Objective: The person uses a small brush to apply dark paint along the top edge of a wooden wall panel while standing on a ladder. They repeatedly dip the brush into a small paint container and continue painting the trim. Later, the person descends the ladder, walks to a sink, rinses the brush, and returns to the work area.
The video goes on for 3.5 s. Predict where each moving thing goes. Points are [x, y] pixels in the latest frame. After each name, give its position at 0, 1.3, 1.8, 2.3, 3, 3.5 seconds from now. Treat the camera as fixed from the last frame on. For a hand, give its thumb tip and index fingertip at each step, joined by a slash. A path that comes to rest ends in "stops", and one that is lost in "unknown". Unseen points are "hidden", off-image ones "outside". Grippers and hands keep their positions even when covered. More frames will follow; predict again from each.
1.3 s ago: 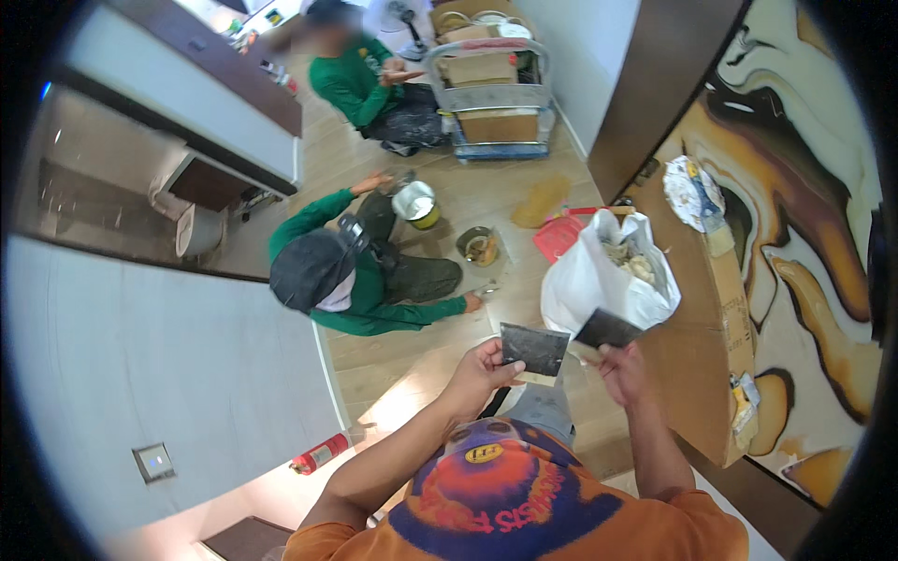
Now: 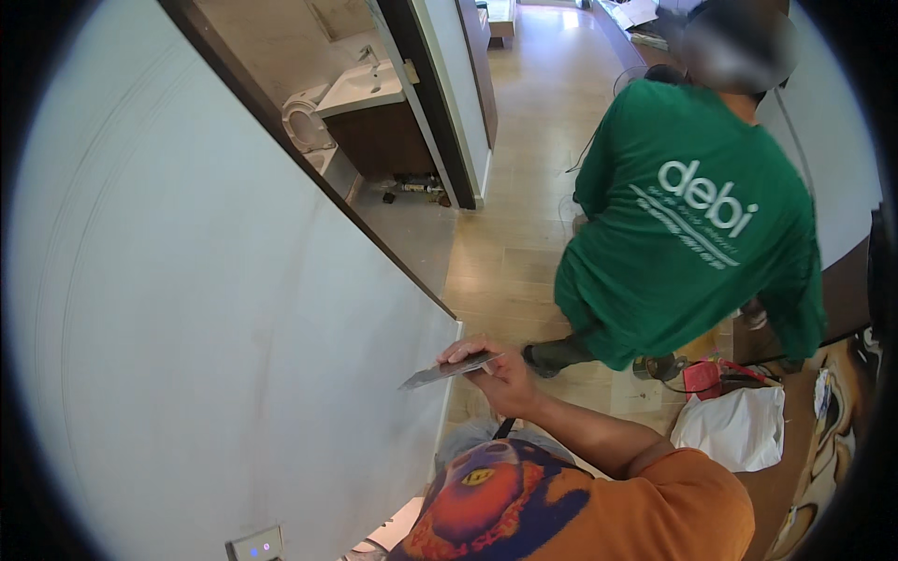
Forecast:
wide metal putty scraper: [449, 370] [536, 199] [544, 123] [532, 40] [475, 16] [477, 14]
left hand: [485, 484]/[484, 467] [498, 286]/[497, 281] [486, 143]/[479, 154] [526, 41]/[525, 47] [472, 23]/[470, 26] [469, 10]/[466, 10]
right hand: [463, 369]/[456, 359] [538, 207]/[543, 205] [551, 130]/[551, 129] [537, 45]/[536, 49] [553, 12]/[552, 15] [597, 55]/[598, 58]

